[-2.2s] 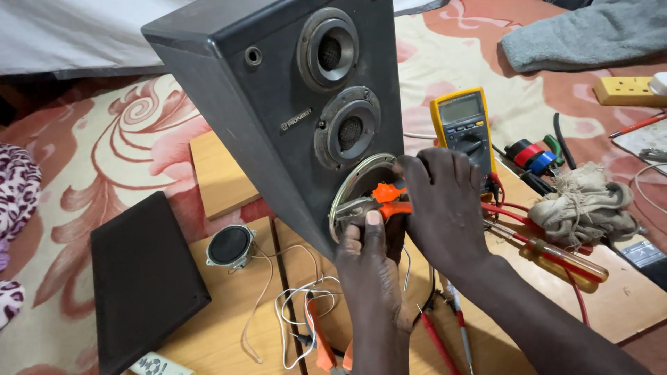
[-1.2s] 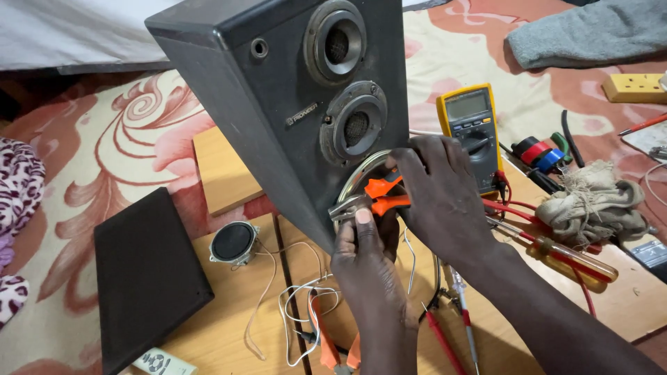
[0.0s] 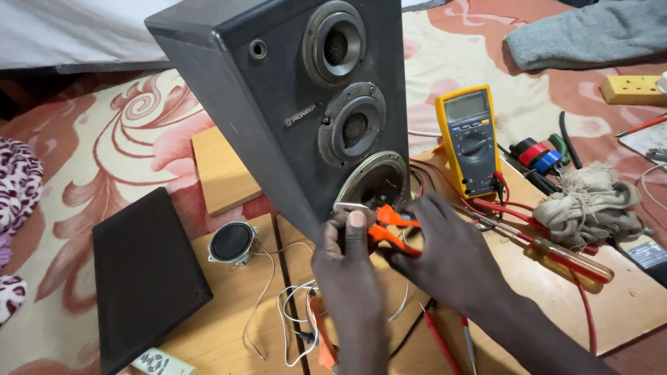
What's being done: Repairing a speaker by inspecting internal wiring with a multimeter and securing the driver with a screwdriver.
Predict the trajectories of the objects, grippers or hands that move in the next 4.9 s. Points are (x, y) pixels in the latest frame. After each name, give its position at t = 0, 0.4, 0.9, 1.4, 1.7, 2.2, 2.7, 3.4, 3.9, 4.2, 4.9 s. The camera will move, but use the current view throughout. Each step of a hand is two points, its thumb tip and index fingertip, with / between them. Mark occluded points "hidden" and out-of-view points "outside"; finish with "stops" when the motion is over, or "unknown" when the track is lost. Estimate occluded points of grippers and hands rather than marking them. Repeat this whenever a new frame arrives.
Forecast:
orange-handled combination pliers: (382, 223) (386, 253) (383, 253) (381, 243) (381, 240) (379, 240) (376, 242) (375, 244) (377, 242) (377, 247) (503, 232)
left hand: (355, 215)/(372, 217) (332, 215)/(355, 224) (358, 225)/(366, 237) (348, 225)/(356, 231) (347, 222)/(352, 234) (347, 222)/(353, 234) (343, 218)/(356, 230) (345, 221)/(358, 237) (346, 218)/(359, 223) (347, 223)/(361, 229) (343, 241)/(342, 251)
right hand: (385, 256)/(400, 217) (379, 256)/(386, 298) (403, 274)/(396, 286) (411, 250)/(366, 275) (402, 230)/(362, 263) (387, 258)/(361, 268) (392, 258)/(366, 263) (377, 256)/(347, 267) (404, 254)/(367, 260) (413, 272)/(358, 275) (494, 247)/(516, 224)

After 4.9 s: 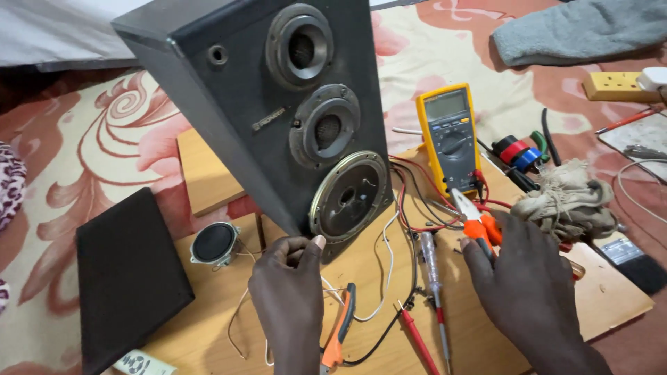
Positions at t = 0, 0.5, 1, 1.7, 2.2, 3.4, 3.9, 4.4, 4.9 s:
black Pioneer speaker cabinet: (271, 112) (271, 112) (271, 112) (271, 112) (271, 112) (271, 112) (269, 106) (265, 117) (258, 119)
orange-handled combination pliers: (479, 228) (483, 246) (474, 247) (491, 253) stops
left hand: (319, 240)/(318, 250) (319, 240)/(318, 253) (312, 251)/(315, 260) (278, 247)/(282, 258) (363, 251)/(366, 260) (365, 272)/(370, 257) (299, 236)/(278, 220) (266, 237)/(263, 221) (264, 249)/(258, 235)
right hand: (469, 244)/(492, 221) (480, 262)/(496, 235) (459, 240)/(458, 231) (418, 265)/(411, 268) (407, 267)/(401, 270) (394, 241)/(390, 232) (385, 194)/(369, 161) (373, 225)/(375, 194) (390, 226)/(385, 192)

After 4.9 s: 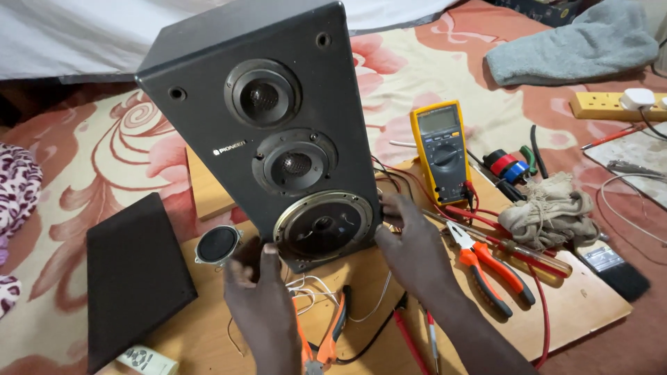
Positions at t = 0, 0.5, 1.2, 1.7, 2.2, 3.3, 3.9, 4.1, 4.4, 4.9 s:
black electrical tape roll: (495, 158) (495, 158) (495, 158) (495, 158) (495, 158) (495, 158) (497, 160) (500, 157) (520, 151) (520, 150)
left hand: (267, 247)/(262, 236) (306, 248)/(298, 242) (301, 248)/(310, 238) (299, 249)/(310, 239) (303, 246)/(310, 235) (316, 244)/(279, 229) (315, 243)/(292, 232) (316, 243)/(304, 232) (320, 237)/(281, 236) (317, 238)/(311, 235)
right hand: (384, 230)/(380, 200) (381, 228)/(379, 201) (319, 244)/(318, 233) (318, 244)/(320, 242) (341, 223)/(347, 235) (505, 168)/(528, 145) (499, 167)/(505, 156) (504, 162)/(510, 156) (506, 155)/(526, 153) (504, 153)/(529, 135)

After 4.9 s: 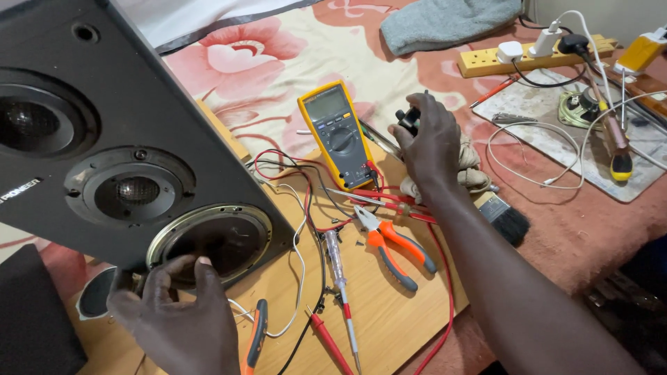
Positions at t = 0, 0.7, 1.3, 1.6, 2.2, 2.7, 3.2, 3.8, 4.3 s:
black electrical tape roll: (411, 120) (404, 124) (243, 268) (230, 296) (219, 290) (222, 287) (226, 294) (234, 287) (206, 292)
left hand: (199, 264)/(191, 263) (201, 266)/(179, 267) (187, 292)/(195, 295) (204, 293)/(222, 287) (223, 304)/(218, 286) (233, 305)/(224, 296) (232, 303)/(235, 308) (232, 308)/(234, 300) (191, 307)/(205, 290)
right hand: (393, 127)/(410, 105) (379, 105)/(391, 125) (236, 290)/(244, 280) (225, 326)/(210, 276) (230, 293)/(206, 273) (222, 276)/(222, 274) (236, 289)/(205, 279) (235, 282)/(223, 279) (214, 289)/(222, 289)

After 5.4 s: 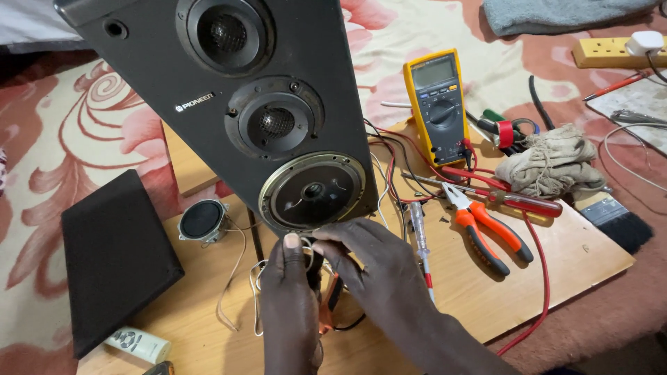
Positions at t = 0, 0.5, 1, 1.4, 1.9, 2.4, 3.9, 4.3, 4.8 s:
black electrical tape roll: (308, 246) (312, 235) (309, 236) (311, 236) (315, 238) (311, 237) (306, 235) (318, 237) (316, 234)
left hand: (289, 238)/(314, 229) (304, 236)/(315, 232) (324, 250)/(315, 240) (327, 254)/(320, 243) (330, 255)/(328, 245) (327, 253)/(323, 244) (319, 250)/(319, 241) (328, 256)/(329, 247) (327, 252)/(327, 241)
right hand: (321, 245)/(316, 238) (329, 234)/(325, 226) (329, 244)/(327, 233) (331, 246)/(325, 213) (334, 247)/(332, 223) (332, 248)/(328, 216) (334, 239)/(329, 234) (336, 249)/(343, 241) (341, 229)/(338, 224)

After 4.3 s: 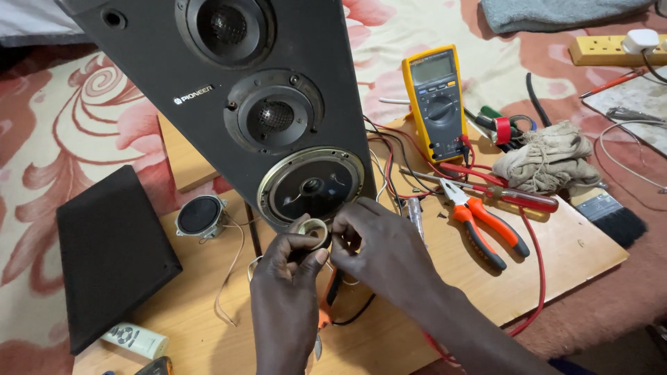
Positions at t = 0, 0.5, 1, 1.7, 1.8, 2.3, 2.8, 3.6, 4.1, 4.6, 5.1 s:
black electrical tape roll: (315, 233) (313, 231) (308, 243) (312, 264) (314, 263) (301, 252) (309, 250) (305, 251) (304, 249) (297, 242) (303, 243)
left hand: (325, 252)/(326, 244) (324, 249)/(324, 238) (316, 262)/(319, 241) (315, 286)/(325, 273) (316, 284)/(326, 273) (309, 271)/(312, 257) (311, 269)/(319, 256) (306, 268)/(315, 253) (311, 257)/(316, 260) (312, 253)/(307, 247) (317, 273)/(310, 240)
right hand: (333, 246)/(340, 237) (338, 226)/(334, 220) (328, 250)/(327, 235) (331, 273)/(319, 246) (332, 273)/(324, 247) (333, 245)/(330, 234) (337, 256)/(339, 252) (323, 251)/(324, 233) (328, 235)/(349, 239) (347, 231)/(360, 224) (333, 250)/(315, 230)

